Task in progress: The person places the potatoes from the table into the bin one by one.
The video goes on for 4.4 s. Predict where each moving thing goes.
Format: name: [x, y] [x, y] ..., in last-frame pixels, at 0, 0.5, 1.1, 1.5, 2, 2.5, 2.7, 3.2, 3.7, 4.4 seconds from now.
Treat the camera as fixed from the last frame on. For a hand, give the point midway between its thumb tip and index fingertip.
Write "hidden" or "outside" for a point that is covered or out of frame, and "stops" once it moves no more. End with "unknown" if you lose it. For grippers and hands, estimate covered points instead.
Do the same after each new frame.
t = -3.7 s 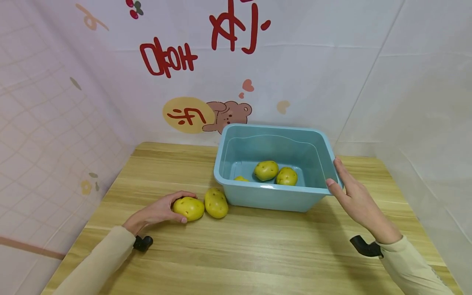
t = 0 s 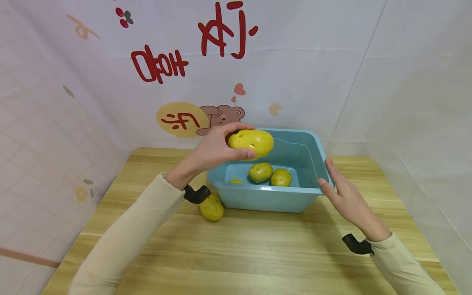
yellow potato: [251, 143] [266, 132] [270, 149] [269, 145] [262, 155] [259, 168] stops
left hand: [256, 142] [271, 129] [275, 147] [274, 145] [267, 155] [267, 128] [252, 127] [199, 144] [203, 179] [201, 195]

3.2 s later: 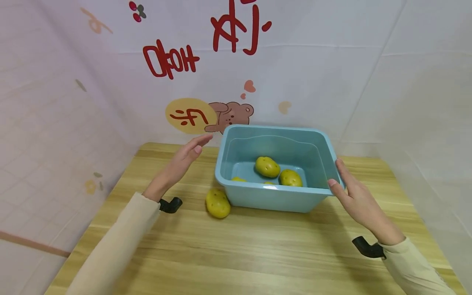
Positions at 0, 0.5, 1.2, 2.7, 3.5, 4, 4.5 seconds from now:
yellow potato: [218, 203] [218, 203] [218, 209] [220, 214] [220, 214] [220, 212] [221, 210]
left hand: [208, 141] [211, 175] [208, 192] [223, 215] [222, 215] [223, 212] [223, 211]

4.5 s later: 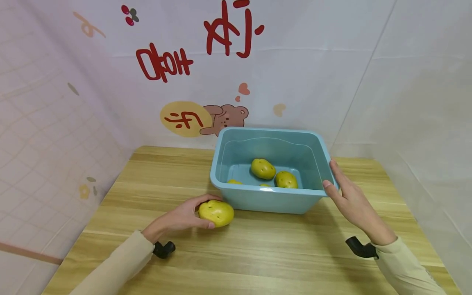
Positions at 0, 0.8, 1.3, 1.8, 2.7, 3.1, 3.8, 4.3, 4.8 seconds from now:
yellow potato: [216, 213] [218, 213] [219, 206] [224, 191] [233, 167] [238, 159] stops
left hand: [219, 214] [220, 212] [222, 205] [228, 190] [237, 165] [241, 158] [247, 155] stops

